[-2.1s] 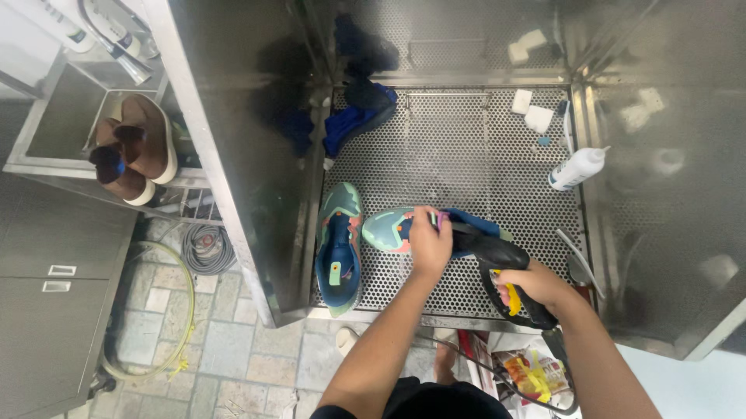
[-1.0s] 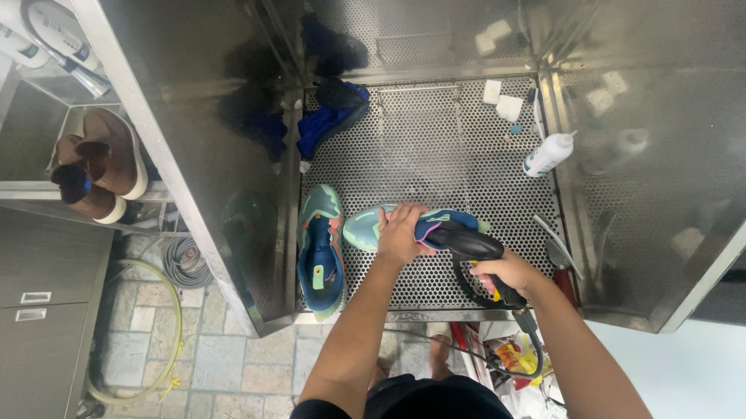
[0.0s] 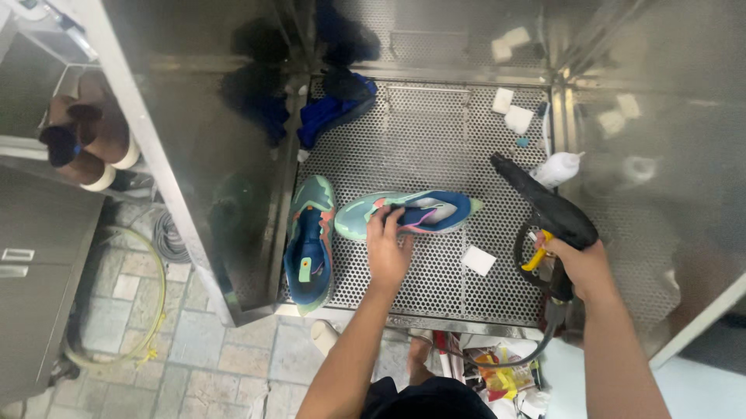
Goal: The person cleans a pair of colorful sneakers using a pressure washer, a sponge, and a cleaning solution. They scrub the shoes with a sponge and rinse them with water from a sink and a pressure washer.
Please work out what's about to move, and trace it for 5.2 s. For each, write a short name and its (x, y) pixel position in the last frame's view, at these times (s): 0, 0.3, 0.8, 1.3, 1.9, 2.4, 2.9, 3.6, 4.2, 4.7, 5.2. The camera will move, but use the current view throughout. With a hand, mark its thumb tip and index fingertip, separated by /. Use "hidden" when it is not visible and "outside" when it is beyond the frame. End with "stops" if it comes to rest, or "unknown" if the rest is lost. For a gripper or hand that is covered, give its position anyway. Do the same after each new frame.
black spray gun with yellow trigger: (559, 219) (518, 208) (409, 119) hidden hidden hidden hidden hidden hidden hidden hidden
green and gray insoles: hidden hidden hidden (33, 72) (33, 72) (32, 89) (83, 91) (44, 47) (160, 130) (210, 99) (210, 99)
pair of brown loafers: (87, 134) (87, 134) (87, 134) (87, 134) (87, 134) (87, 134) (87, 134) (87, 134) (87, 134) (87, 134) outside
left hand: (411, 236)/(401, 209) (382, 319)/(384, 303) (170, 352)/(184, 339) (50, 363)/(64, 351) outside outside (7, 72)/(21, 78) outside outside (43, 88)/(48, 84) (58, 91)/(61, 91)
right hand: (546, 243)/(546, 240) (515, 221)/(525, 220) (359, 285)/(370, 277) (138, 314)/(143, 308) outside outside outside outside (24, 100)/(58, 78) (93, 103)/(118, 90) outside

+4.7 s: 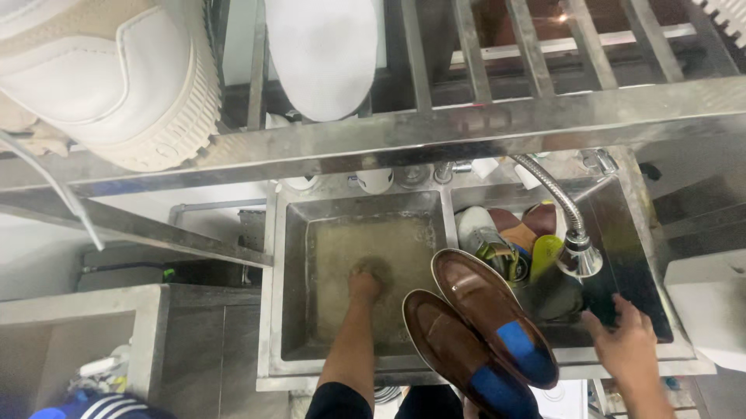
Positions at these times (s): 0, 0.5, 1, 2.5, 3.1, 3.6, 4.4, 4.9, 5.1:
pair of brown loafers: (480, 333) (472, 329) (576, 346) (632, 354) (613, 328) stops
round metal drain stopper: hidden hidden hidden (394, 283) (440, 294) (460, 337) (273, 341) (264, 343) (257, 341)
flexible chrome faucet sprayer: (578, 256) (578, 256) (578, 256) (578, 256) (578, 256) (572, 265) (359, 267) (353, 230) (353, 230)
left hand: (373, 272)/(367, 265) (375, 269)/(372, 268) (384, 278)/(375, 261) (398, 278)/(393, 286) (443, 290)/(439, 284) (452, 336)/(443, 328) (259, 354)/(250, 355) (243, 355)/(234, 353) (238, 353)/(220, 351)
right hand: (587, 316)/(617, 296) (485, 362)/(503, 327) (593, 377)/(596, 356) (641, 393)/(671, 366) (486, 312)/(499, 290) (539, 284)/(572, 265) (363, 279)/(371, 247) (401, 239)/(398, 219) (454, 203)/(472, 170)

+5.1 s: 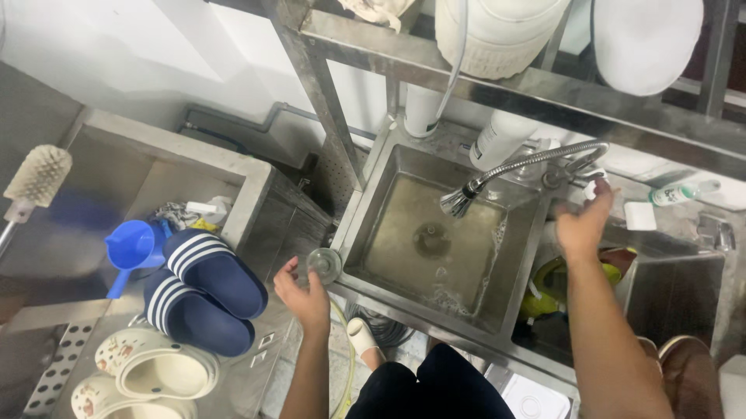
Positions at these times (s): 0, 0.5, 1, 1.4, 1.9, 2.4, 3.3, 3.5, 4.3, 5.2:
left hand: (313, 270)/(298, 262) (401, 240)/(404, 235) (438, 188)/(450, 197) (384, 218)/(395, 228) (407, 222)/(414, 225) (420, 204)/(423, 202) (445, 202)/(446, 195) (443, 189)/(442, 190) (417, 210)/(422, 202) (393, 194)/(405, 206)
right hand: (562, 207)/(598, 182) (561, 208)/(566, 187) (488, 234)/(482, 233) (429, 189)/(422, 187) (415, 194)/(422, 192) (446, 202)/(440, 200) (443, 189)/(424, 193) (444, 189)/(425, 196) (421, 190)/(422, 190) (442, 194)/(442, 199)

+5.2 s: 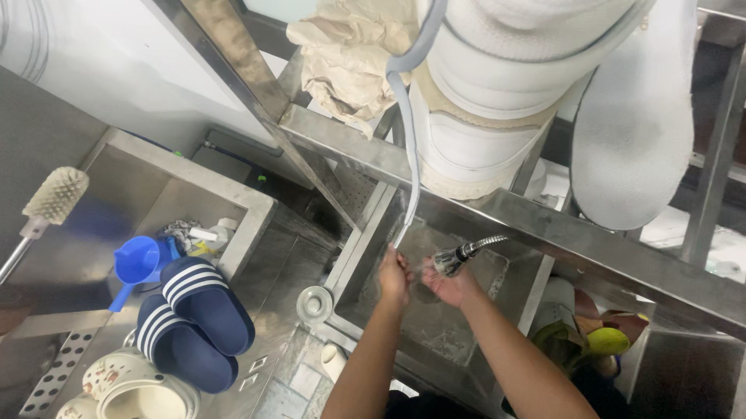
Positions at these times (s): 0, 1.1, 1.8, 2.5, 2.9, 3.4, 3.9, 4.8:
flexible chrome faucet sprayer: (450, 261) (450, 261) (450, 261) (454, 254) (447, 258) (454, 230) (441, 236) (485, 327)
left hand: (389, 244)/(399, 259) (402, 252)/(405, 249) (379, 269)/(382, 265) (392, 351)/(409, 358) outside (304, 418)/outside (331, 319)/(307, 282) (384, 324)/(385, 314)
right hand: (437, 252)/(437, 257) (422, 263)/(419, 255) (432, 257)/(428, 252) (476, 260)/(476, 248) (471, 269)/(465, 232) (449, 234)/(454, 215) (438, 240)/(437, 224) (481, 341)/(472, 319)

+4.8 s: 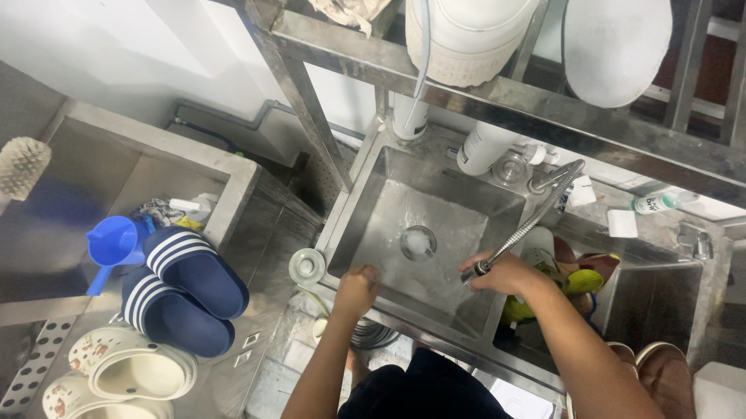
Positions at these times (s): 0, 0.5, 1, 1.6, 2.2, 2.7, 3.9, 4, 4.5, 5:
flexible chrome faucet sprayer: (474, 271) (478, 236) (438, 190) (432, 212) (426, 233) (438, 243) (465, 230) (458, 219) (439, 197) (430, 230)
left hand: (377, 284)/(377, 274) (376, 283)/(378, 275) (375, 290)/(376, 273) (371, 287)/(371, 261) (362, 277)/(362, 250) (360, 277)/(361, 250) (370, 279)/(363, 251) (369, 279)/(363, 251) (366, 282)/(368, 253) (361, 280)/(367, 262)
right hand: (471, 287)/(462, 269) (472, 246)/(468, 228) (428, 198)/(429, 179) (420, 221)/(418, 202) (417, 246)/(410, 226) (423, 259)/(417, 240) (456, 236)/(453, 214) (447, 226)/(445, 205) (422, 204)/(425, 184) (417, 242)/(412, 220)

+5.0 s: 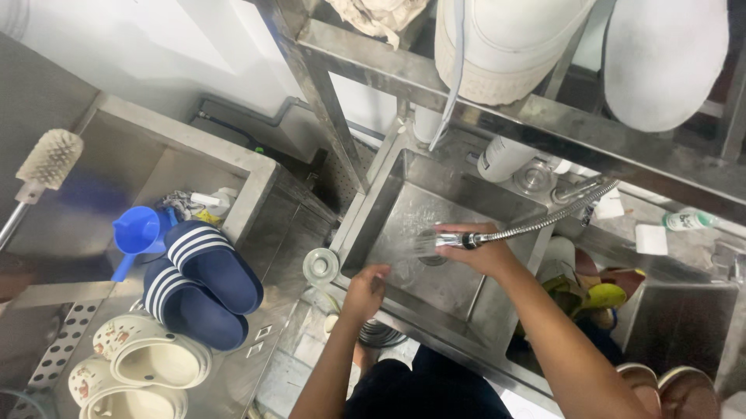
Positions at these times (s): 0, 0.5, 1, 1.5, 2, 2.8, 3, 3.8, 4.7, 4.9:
flexible chrome faucet sprayer: (452, 241) (458, 244) (459, 247) (459, 247) (459, 247) (459, 247) (459, 247) (456, 238) (468, 222) (462, 191)
left hand: (378, 286)/(385, 269) (342, 275)/(337, 252) (341, 275)/(331, 254) (340, 282)/(330, 258) (411, 250)/(413, 247) (355, 249)/(354, 238) (343, 290)/(341, 250) (339, 282)/(321, 239) (335, 282)/(309, 243) (334, 283)/(307, 247)
right hand: (438, 253)/(434, 230) (440, 259)/(446, 232) (437, 258)/(437, 250) (435, 228)/(437, 235) (457, 256)/(454, 251) (438, 232)/(434, 229) (456, 234)/(456, 228) (458, 250)/(456, 229) (456, 226)/(459, 214) (449, 195)/(454, 182)

